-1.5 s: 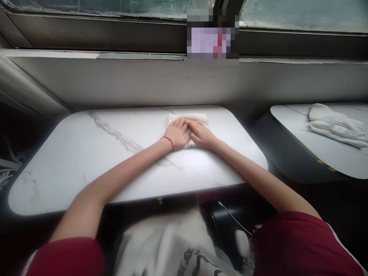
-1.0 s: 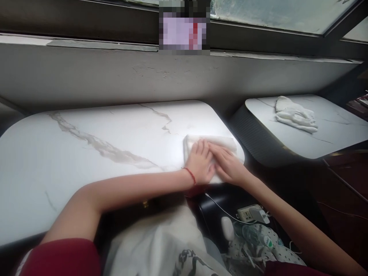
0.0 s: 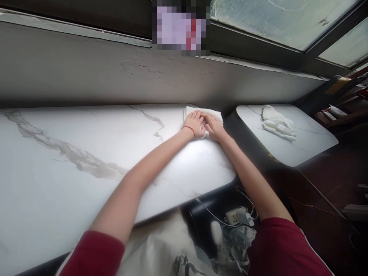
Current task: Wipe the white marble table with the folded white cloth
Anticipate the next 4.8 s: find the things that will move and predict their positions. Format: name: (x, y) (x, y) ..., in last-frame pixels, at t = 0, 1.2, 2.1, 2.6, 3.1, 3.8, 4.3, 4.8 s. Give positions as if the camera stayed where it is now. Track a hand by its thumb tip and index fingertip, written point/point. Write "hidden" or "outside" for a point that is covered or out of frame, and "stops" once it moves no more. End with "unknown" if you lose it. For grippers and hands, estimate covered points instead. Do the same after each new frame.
folded white cloth: (203, 121) (183, 136) (142, 126) (136, 113) (137, 116) (139, 181) (93, 157) (49, 132)
left hand: (204, 127)/(202, 116) (182, 145)/(184, 130) (139, 134)/(140, 119) (135, 118)/(135, 109) (134, 121)/(134, 112) (139, 189)/(138, 165) (91, 168)/(90, 148) (48, 144)/(46, 128)
right hand: (203, 124)/(198, 114) (184, 144)/(177, 129) (140, 133)/(133, 120) (135, 117)/(128, 107) (137, 119)/(128, 109) (139, 189)/(121, 169) (91, 167)/(75, 151) (49, 142)/(33, 131)

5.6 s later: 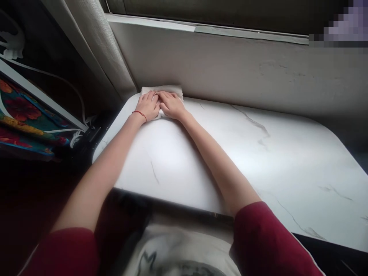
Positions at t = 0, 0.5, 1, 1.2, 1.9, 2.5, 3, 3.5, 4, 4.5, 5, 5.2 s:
folded white cloth: (162, 100) (165, 130) (145, 166) (136, 150) (165, 99) (167, 96) (175, 114) (182, 174) (185, 162) (194, 119) (200, 106) (200, 107)
left hand: (158, 103)/(159, 97) (162, 135)/(162, 122) (134, 172)/(143, 150) (127, 152)/(136, 134) (159, 99)/(161, 94) (162, 97)/(162, 91) (171, 119)/(171, 109) (178, 177)/(179, 159) (184, 157)/(185, 137) (199, 116)/(198, 103) (210, 102)/(207, 94) (211, 103)/(208, 93)
right hand: (159, 103)/(153, 96) (163, 136)/(158, 122) (133, 177)/(134, 153) (128, 158)/(128, 136) (160, 101)/(158, 90) (165, 100)/(160, 88) (173, 121)/(168, 108) (178, 184)/(174, 161) (181, 167)/(184, 142) (197, 123)/(196, 107) (206, 106)/(204, 96) (206, 106)/(204, 96)

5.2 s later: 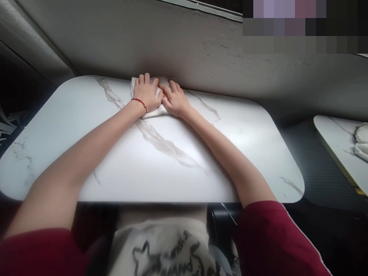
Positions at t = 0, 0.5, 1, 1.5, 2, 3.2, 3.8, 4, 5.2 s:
folded white cloth: (154, 97) (186, 150) (205, 152) (210, 113) (220, 103) (256, 174) (254, 123) (252, 115) (255, 124)
left hand: (162, 91)/(160, 81) (197, 148)/(190, 124) (213, 159)/(211, 133) (218, 116)/(216, 100) (228, 105)/(228, 93) (261, 184)/(262, 159) (259, 126)/(259, 112) (259, 118)/(257, 105) (256, 130)/(259, 114)
right hand: (159, 95)/(158, 84) (198, 153)/(191, 131) (212, 158)/(208, 135) (215, 115)/(213, 102) (229, 103)/(226, 93) (266, 187)/(270, 161) (262, 125)/(259, 112) (260, 116)/(258, 105) (263, 130)/(260, 116)

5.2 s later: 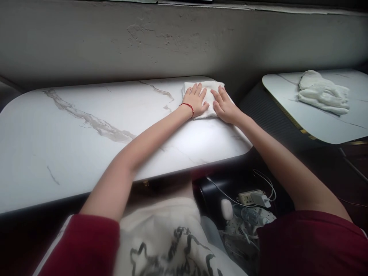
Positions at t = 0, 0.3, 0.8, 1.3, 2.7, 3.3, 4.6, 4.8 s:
folded white cloth: (205, 100) (214, 119) (193, 127) (165, 93) (153, 148) (118, 142) (74, 102) (74, 106)
left hand: (206, 104)/(206, 90) (214, 123)/(215, 107) (195, 129)/(195, 113) (165, 95)/(166, 84) (153, 153)/(155, 133) (115, 145)/(115, 123) (76, 112)/(59, 99) (76, 117)/(61, 102)
right hand: (211, 103)/(209, 91) (221, 124)/(219, 107) (199, 130)/(198, 110) (168, 95)/(167, 83) (165, 157)/(156, 134) (119, 157)/(112, 131) (73, 119)/(69, 97) (69, 127)/(69, 102)

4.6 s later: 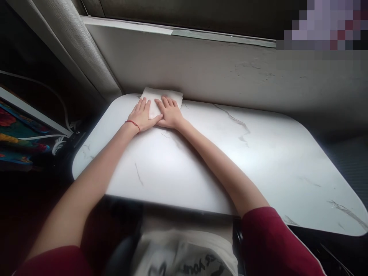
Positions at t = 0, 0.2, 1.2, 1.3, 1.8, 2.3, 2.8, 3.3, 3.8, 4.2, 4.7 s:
folded white cloth: (160, 106) (160, 109) (111, 158) (110, 152) (137, 113) (146, 103) (158, 115) (202, 161) (205, 134) (228, 115) (229, 115)
left hand: (162, 115)/(150, 100) (160, 119)/(150, 104) (107, 177)/(103, 150) (105, 168)/(101, 143) unknown
right hand: (154, 119)/(156, 100) (150, 126)/(155, 105) (102, 190)/(104, 149) (99, 184)/(103, 143) (126, 134)/(131, 108) (137, 121)/(139, 100) (147, 134)/(153, 110) (191, 191)/(194, 151) (203, 145)/(200, 127) (226, 124)/(223, 110) (228, 125)/(224, 110)

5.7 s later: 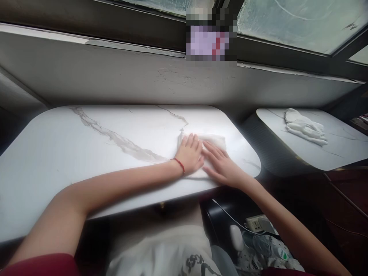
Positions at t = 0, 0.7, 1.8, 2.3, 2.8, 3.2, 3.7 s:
folded white cloth: (202, 155) (204, 116) (214, 119) (234, 160) (200, 133) (190, 114) (189, 115)
left hand: (202, 156)/(200, 141) (204, 116)/(201, 108) (213, 120)/(211, 112) (234, 163)/(232, 147) (200, 133)/(198, 122) (190, 113)/(186, 107) (189, 114)/(185, 106)
right hand: (203, 167)/(198, 147) (204, 121)/(200, 112) (214, 126)/(209, 117) (234, 172)/(232, 152) (200, 139)/(196, 126) (190, 116)/(186, 109) (190, 118)/(186, 110)

